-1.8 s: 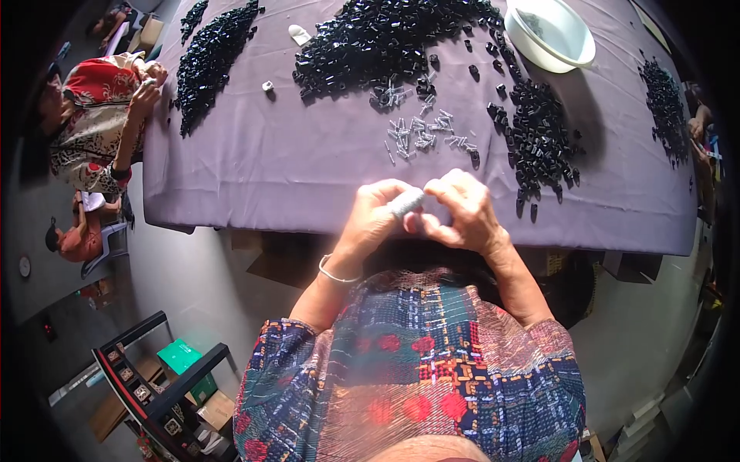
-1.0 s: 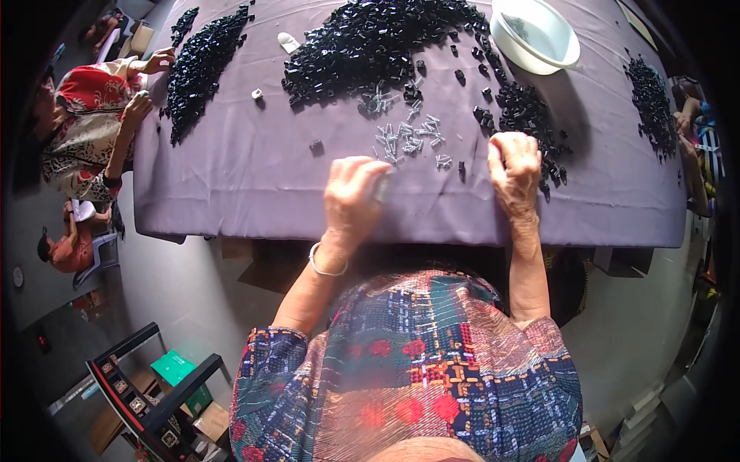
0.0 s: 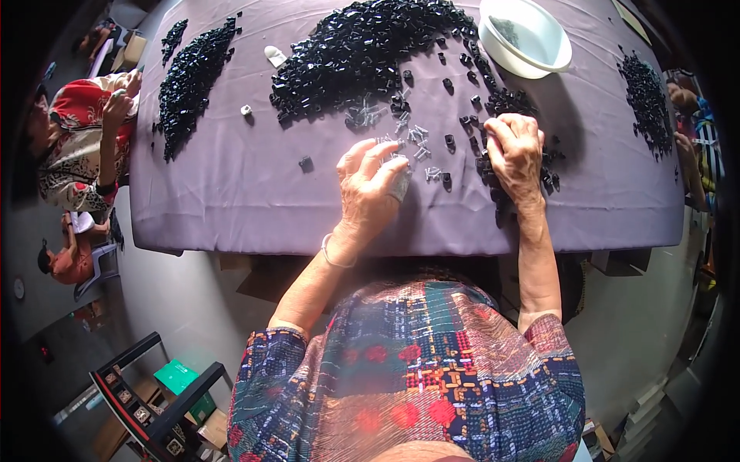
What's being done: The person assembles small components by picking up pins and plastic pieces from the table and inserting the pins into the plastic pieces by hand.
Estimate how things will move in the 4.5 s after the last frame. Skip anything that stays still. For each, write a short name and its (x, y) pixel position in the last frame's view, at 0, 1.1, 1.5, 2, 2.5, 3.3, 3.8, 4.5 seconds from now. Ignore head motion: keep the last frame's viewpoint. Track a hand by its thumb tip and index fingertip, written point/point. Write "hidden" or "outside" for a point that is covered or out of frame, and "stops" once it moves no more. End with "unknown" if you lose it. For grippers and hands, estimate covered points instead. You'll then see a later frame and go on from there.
small black plastic piece: hidden (412, 217) (412, 223) (401, 200) (403, 201) (399, 198) (405, 203) (405, 206)
left hand: (402, 174)/(404, 164) (401, 216)/(410, 219) (404, 228)/(412, 227) (396, 207)/(400, 202) (397, 208)/(402, 203) (394, 205)/(398, 201) (400, 209)/(403, 202) (399, 212)/(402, 206)
right hand: (490, 137)/(488, 125) (415, 224)/(413, 212) (416, 230)/(414, 220) (438, 149)/(439, 145) (431, 159)/(427, 153) (428, 158)/(428, 153) (421, 205)/(418, 198) (413, 214)/(411, 203)

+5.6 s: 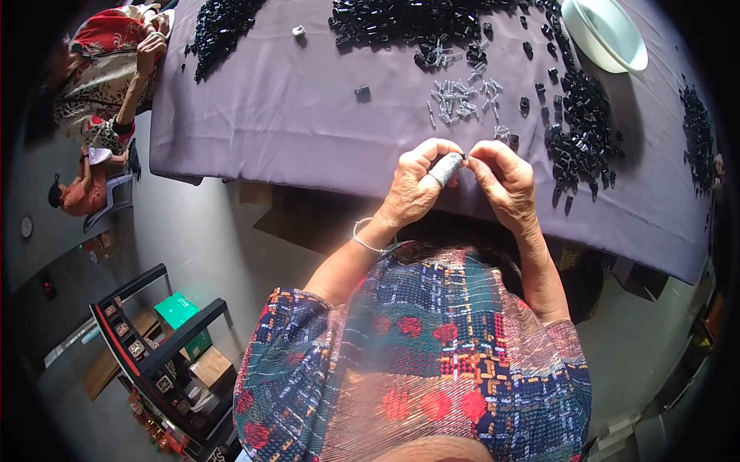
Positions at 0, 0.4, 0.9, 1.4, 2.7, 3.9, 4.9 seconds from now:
black plastic cap piece: (513, 141) (513, 141) (513, 141) (520, 142) (511, 146) (481, 163) (474, 163)
left hand: (456, 158)/(460, 156) (458, 160)/(462, 158) (453, 161)/(458, 155) (453, 161)/(456, 154) (455, 158)/(458, 154) (466, 167)/(469, 163) (465, 169)/(470, 168)
right hand: (472, 162)/(471, 155) (472, 158)/(473, 153) (518, 150)/(528, 138) (512, 149)/(521, 138) (506, 148)/(512, 136) (484, 170)/(489, 157) (476, 171)/(479, 157)

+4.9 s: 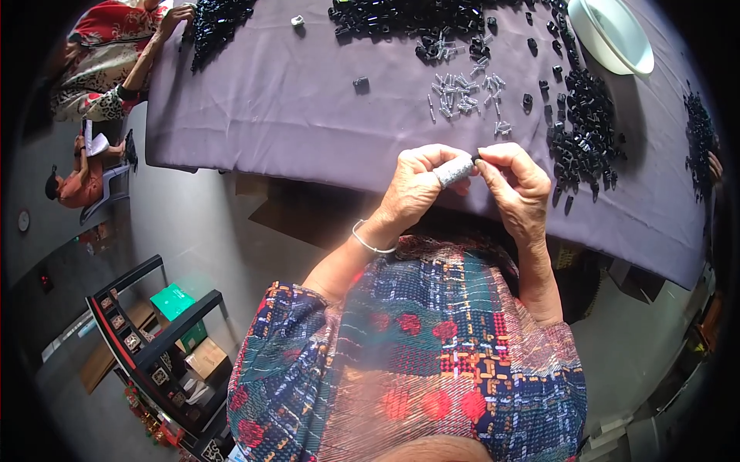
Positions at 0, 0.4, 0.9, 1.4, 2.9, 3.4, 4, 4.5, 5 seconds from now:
black plastic cap piece: (475, 158) (485, 161) (484, 167) (477, 168) hidden (343, 80) stops
small black plastic piece: (543, 87) (543, 87) (543, 87) (543, 87) (543, 87) (543, 87) (543, 88) (515, 138) (486, 150)
left hand: (466, 165)/(471, 164) (468, 162)/(476, 165) (472, 163)/(478, 168) (469, 165)/(471, 172) (348, 78)/(337, 65) (408, 114)/(409, 106) (491, 158)/(502, 147) (494, 144)/(503, 140) (470, 144)/(480, 144)
right hand: (477, 167)/(480, 153) (484, 177)/(489, 151) (478, 182)/(483, 150) (466, 184)/(481, 170) (524, 128)/(530, 117) (561, 112)/(557, 98) (539, 97)/(546, 91) (512, 151)/(517, 134) (489, 164)/(491, 144)

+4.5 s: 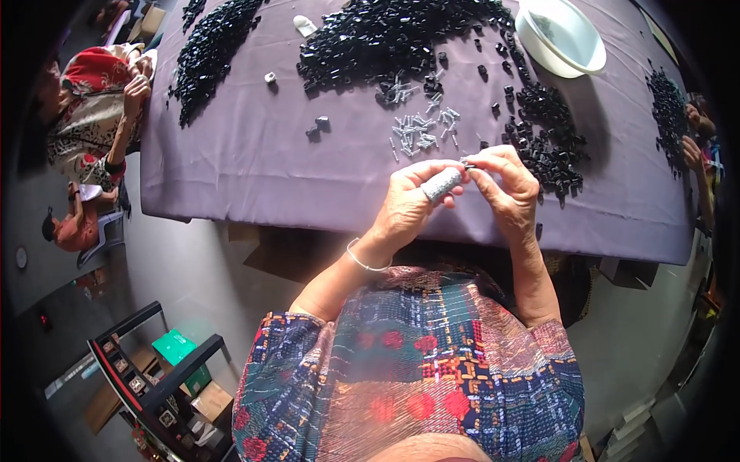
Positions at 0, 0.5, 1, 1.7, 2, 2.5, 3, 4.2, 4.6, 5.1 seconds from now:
small black plastic piece: (467, 166) (442, 182) (428, 205) (416, 192) (415, 195) (424, 195) (423, 192) (425, 193) (430, 197) (430, 200)
small metal pin: hidden hidden hidden hidden hidden hidden (460, 162) (442, 185) (436, 195) (435, 198)
left hand: (451, 174)/(460, 168) (430, 178)/(441, 175) (413, 201)/(421, 206) (407, 196)/(412, 197) (408, 199)/(411, 197) (419, 199)/(420, 195) (419, 196)/(422, 193) (420, 197)/(425, 191) (424, 203)/(427, 191) (416, 207)/(426, 193)
right hand: (470, 177)/(471, 161) (450, 193)/(448, 176) (430, 216)/(429, 201) (482, 219)/(487, 212) (527, 235)/(524, 226) (489, 163)/(485, 154) (473, 166)/(472, 159) (453, 192)/(449, 183) (446, 197)/(444, 191) (446, 201)/(443, 195)

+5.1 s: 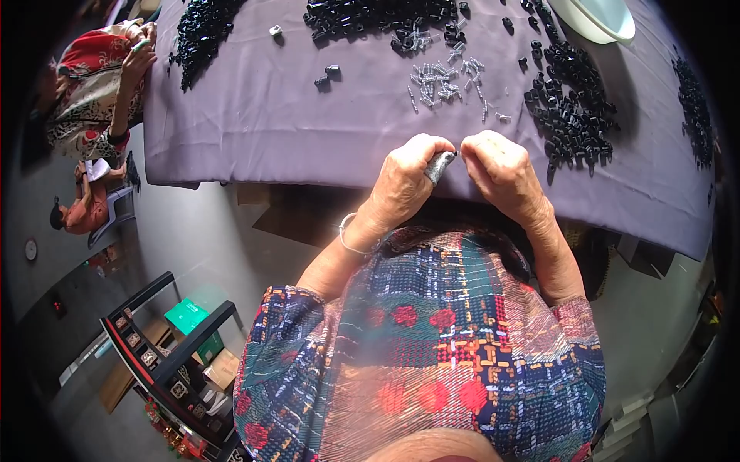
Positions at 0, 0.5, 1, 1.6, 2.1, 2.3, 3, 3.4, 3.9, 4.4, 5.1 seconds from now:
small black plastic piece: (454, 154) (455, 154) hidden hidden (449, 143) (449, 143) (454, 141) (451, 135) (450, 135) (458, 138) (459, 144)
black plastic cap piece: hidden hidden hidden (529, 98) (529, 98) (528, 97) (511, 119) (489, 128) (479, 120) (482, 133) (470, 139)
small metal pin: (459, 152) (459, 152) hidden hidden (455, 142) (456, 141) (459, 139) (457, 132) (455, 131) (465, 135) (463, 141)
left hand: (438, 162)/(449, 147) (437, 161)/(450, 146) (442, 161)/(453, 148) (442, 158)/(444, 148) (444, 148)/(445, 141) (445, 148)/(446, 142) (448, 147)/(451, 141) (446, 141)/(449, 137) (444, 141)/(447, 138) (452, 147)/(453, 138) (452, 155)/(452, 140)
right hand: (471, 157)/(468, 150) (469, 157)/(466, 149) (468, 157)/(465, 150) (460, 156)/(458, 150) (540, 109)/(541, 98) (531, 106)/(534, 90) (506, 129)/(510, 111) (484, 136)/(487, 124) (482, 127)/(482, 115) (484, 141)/(484, 124) (476, 146)/(477, 135)

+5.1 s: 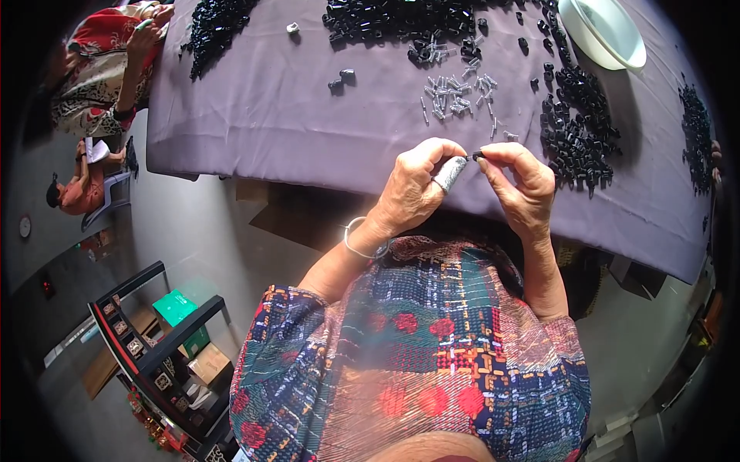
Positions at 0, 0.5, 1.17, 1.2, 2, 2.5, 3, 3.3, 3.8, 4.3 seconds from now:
black plastic cap piece: (478, 155) (472, 160) (465, 164) (465, 164) (462, 158) (471, 154) (475, 162) (478, 163) hidden hidden
left hand: (458, 168)/(460, 154) (457, 170)/(459, 159) (456, 172)/(457, 164) (455, 172)/(456, 164) (452, 164)/(455, 164) (459, 158)/(465, 163) (459, 158)/(469, 163) (468, 160)/(472, 164) (457, 166)/(458, 170) (454, 158)/(459, 170)
right hand: (482, 162)/(485, 152) (476, 169)/(477, 155) (471, 171)/(470, 158) (471, 171)/(469, 159) (465, 163)/(464, 152) (474, 160)/(473, 150) (469, 180)/(477, 154) (474, 175)/(478, 153) (460, 184)/(466, 166) (464, 173)/(473, 170)

